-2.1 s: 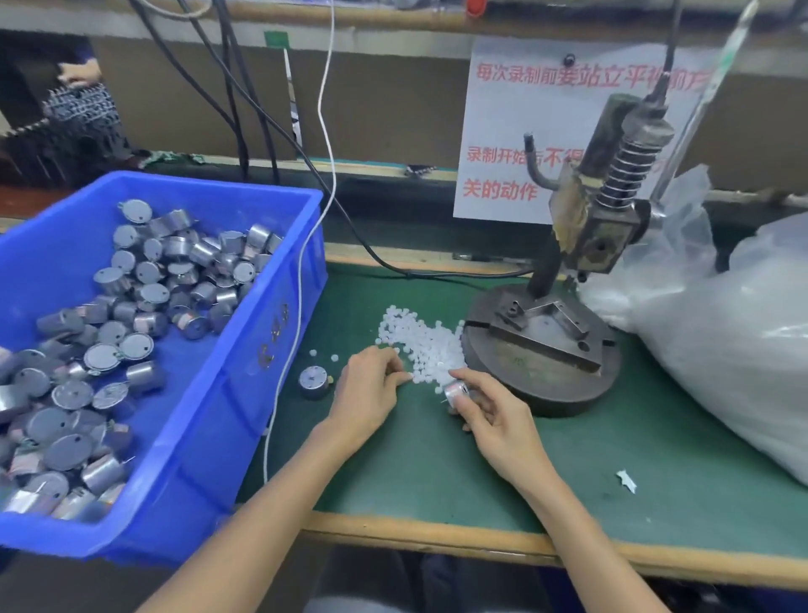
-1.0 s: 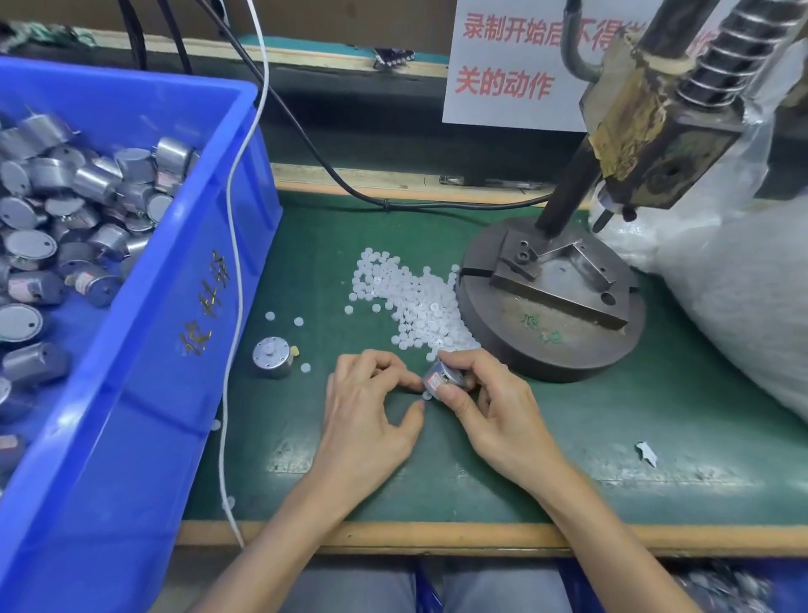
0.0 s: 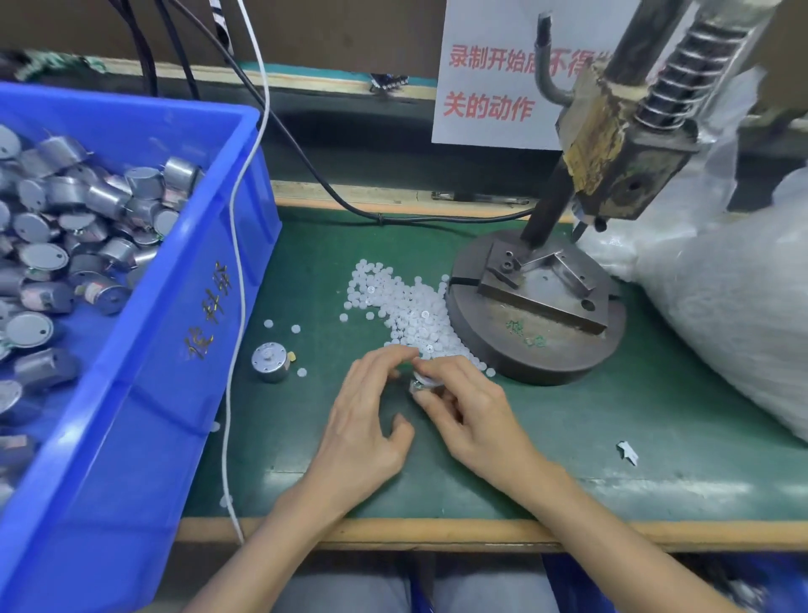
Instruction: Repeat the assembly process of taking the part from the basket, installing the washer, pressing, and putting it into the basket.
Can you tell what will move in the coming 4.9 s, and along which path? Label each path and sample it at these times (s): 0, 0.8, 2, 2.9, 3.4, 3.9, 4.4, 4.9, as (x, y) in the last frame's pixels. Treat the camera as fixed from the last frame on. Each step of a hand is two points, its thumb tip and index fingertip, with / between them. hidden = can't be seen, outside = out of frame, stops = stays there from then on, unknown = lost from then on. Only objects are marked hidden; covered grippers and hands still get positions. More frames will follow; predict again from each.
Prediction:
small silver cylindrical motor: (427, 379) (548, 279) (553, 268) (801, 568) hidden hidden hidden hidden
metal press lever with green and white tape: (781, 0) (781, 0) outside outside stops
left hand: (397, 421)/(425, 354) (570, 297)/(542, 245) (572, 277)/(555, 252) outside outside outside (509, 277)/(527, 235) (35, 299)/(40, 263)
right hand: (416, 393)/(406, 374) (582, 277)/(572, 268) outside (790, 523)/(783, 550) outside outside (564, 271)/(539, 253) (47, 248)/(51, 254)

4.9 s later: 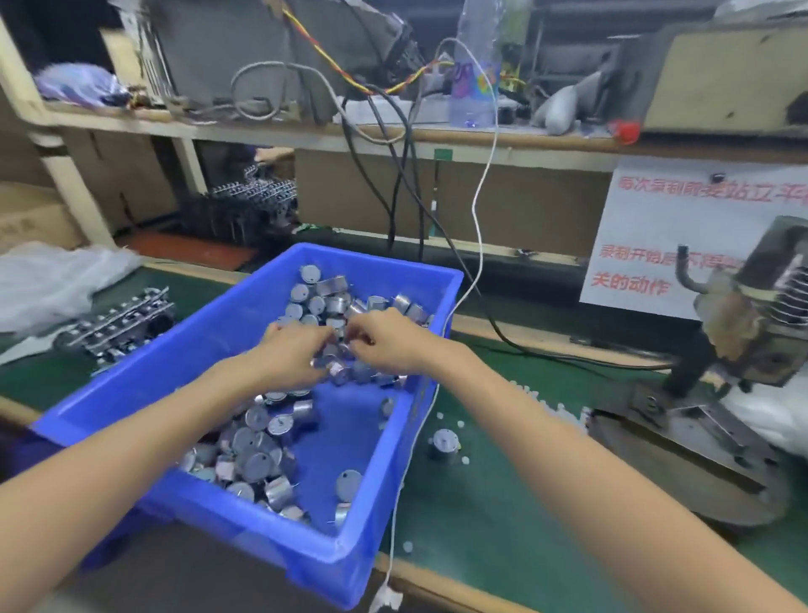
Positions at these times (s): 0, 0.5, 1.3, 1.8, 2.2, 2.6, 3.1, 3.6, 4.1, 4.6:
small silver cylindrical motor: hidden (353, 350) (576, 482) (578, 473) (568, 483) (564, 480) (565, 481) (559, 479) (577, 480) (701, 432)
left hand: (330, 367)/(333, 347) (348, 365)/(350, 348) (507, 427)/(500, 416) (551, 489)/(560, 487) (535, 468)/(549, 464) (545, 488)/(560, 470) (548, 488)/(563, 469) (531, 494)/(556, 465) (559, 499)/(587, 457) (719, 442)/(692, 412)
right hand: (360, 340)/(352, 343) (346, 347)/(345, 343) (560, 480)/(558, 467) (576, 474)/(577, 457) (567, 485)/(562, 470) (566, 483)/(559, 468) (565, 482)/(559, 468) (561, 497)/(549, 462) (578, 472)/(567, 466) (726, 461)/(723, 435)

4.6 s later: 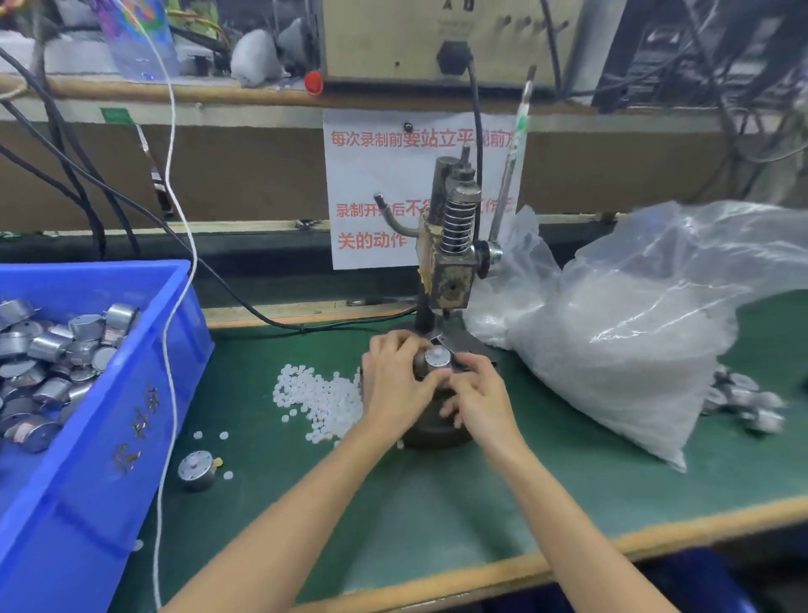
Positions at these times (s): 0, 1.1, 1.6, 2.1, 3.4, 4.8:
metal press lever with green and white tape: (514, 154) (576, 214) (560, 168) (512, 157) stops
left hand: (449, 365)/(430, 344) (448, 350)/(429, 332) (449, 348)/(431, 331) (448, 349)/(433, 329) outside (22, 387)/(26, 381)
right hand: (456, 378)/(451, 357) (569, 178)/(572, 214) (549, 151)/(546, 152) (488, 345)/(482, 326) outside (64, 354)/(73, 361)

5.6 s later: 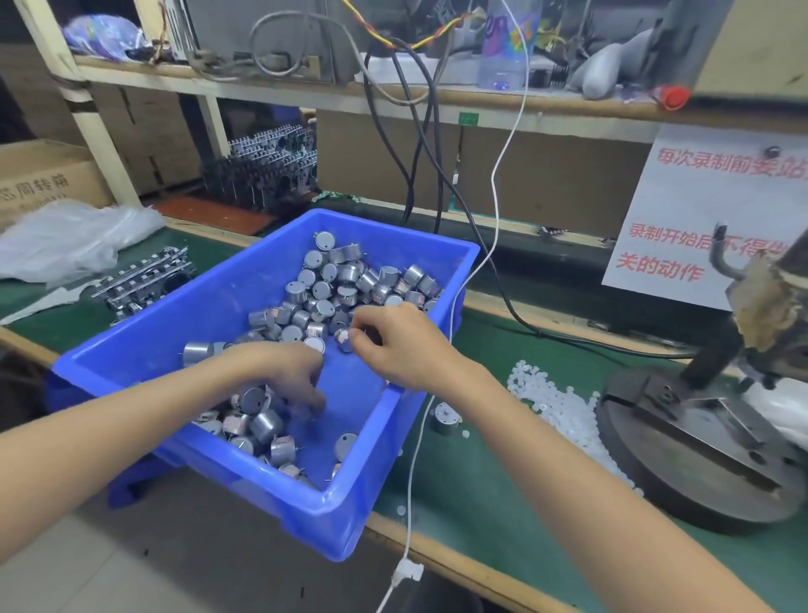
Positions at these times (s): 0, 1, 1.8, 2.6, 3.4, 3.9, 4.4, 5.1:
small silver cylindrical motor: hidden (588, 459) (580, 464) (567, 460) (622, 462) (727, 434) (712, 411) (715, 412)
left hand: (322, 404)/(299, 411) (463, 435)/(477, 427) (545, 451)/(557, 449) (546, 458)/(552, 452) (635, 479)/(649, 434) (731, 449)/(731, 420) (723, 418)/(713, 393) (728, 417)/(710, 389)
right hand: (355, 329)/(359, 343) (563, 461)/(574, 452) (575, 465)/(578, 458) (568, 473)/(565, 455) (641, 439)/(624, 465) (746, 453)/(732, 449) (762, 436)/(745, 475) outside

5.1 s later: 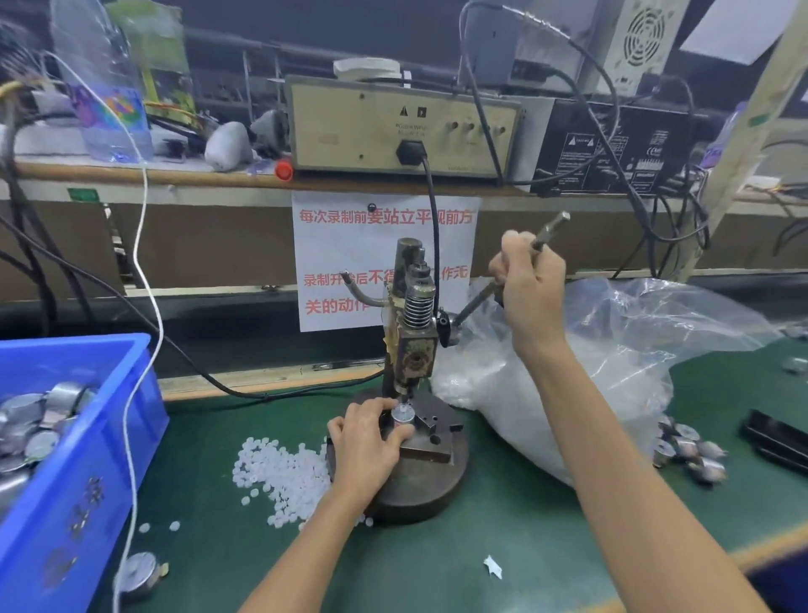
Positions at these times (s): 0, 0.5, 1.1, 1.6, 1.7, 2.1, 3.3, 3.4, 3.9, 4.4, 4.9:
small silver cylindrical motor: (403, 416) (402, 415) (408, 432) (615, 571) outside outside hidden hidden hidden hidden hidden
small silver cylindrical motor: hidden hidden hidden hidden hidden hidden hidden hidden hidden (161, 382) (308, 481)
metal press lever with green and white tape: (509, 268) (513, 279) (467, 241) stops
left hand: (410, 417)/(396, 397) (408, 417)/(397, 397) (417, 440)/(401, 413) (632, 593)/(619, 570) outside outside (81, 392)/(96, 376) outside outside (154, 407)/(161, 360) (176, 528)/(176, 513)
right hand: (508, 233)/(510, 266) (515, 243)/(507, 275) (437, 445)/(429, 440) (617, 550)/(606, 570) (674, 606)/outside outside (130, 432)/(168, 446) outside/(29, 473) outside (133, 392)/(153, 381) (297, 483)/(296, 473)

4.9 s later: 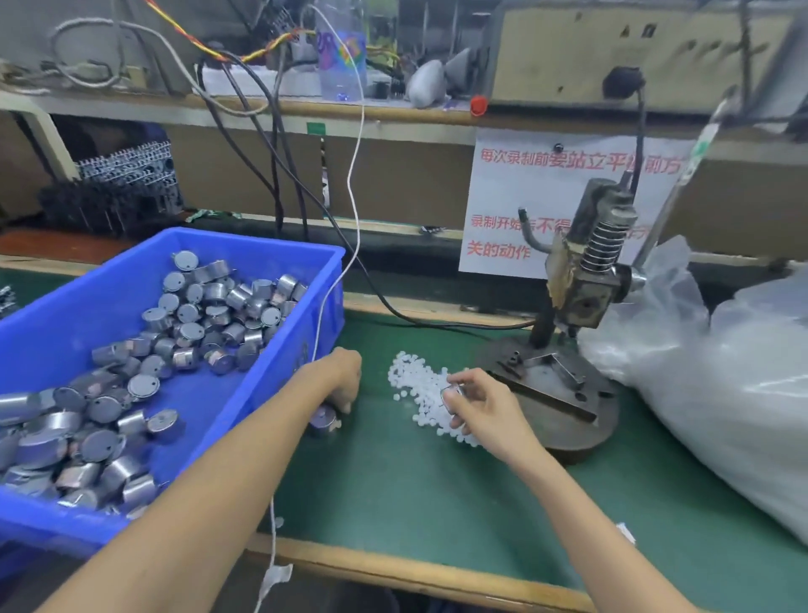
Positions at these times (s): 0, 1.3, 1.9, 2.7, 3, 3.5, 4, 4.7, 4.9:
small silver cylindrical motor: (454, 393) (439, 439) (432, 446) (544, 379) (549, 365) (549, 365) (550, 364) (610, 443) (702, 526)
metal press lever with green and white tape: (683, 179) (683, 179) (683, 179) (683, 179) (683, 179) (741, 199) (695, 186) (688, 177) (688, 177)
small white plastic washer: hidden (430, 456) hidden hidden hidden hidden hidden (612, 440) (704, 524)
left hand: (349, 398)/(348, 388) (433, 464)/(436, 419) (424, 469)/(440, 427) (558, 388)/(549, 361) (559, 373)/(550, 349) (556, 376)/(545, 355) (559, 374)/(550, 354) (618, 467)/(627, 438) (718, 562)/(715, 523)
right hand: (445, 392)/(445, 383) (436, 443)/(433, 431) (434, 455)/(425, 435) (559, 420)/(551, 406) (606, 403)/(592, 386) (695, 186)/(710, 207) (688, 183)/(691, 166) (621, 442)/(596, 440) (714, 523)/(685, 520)

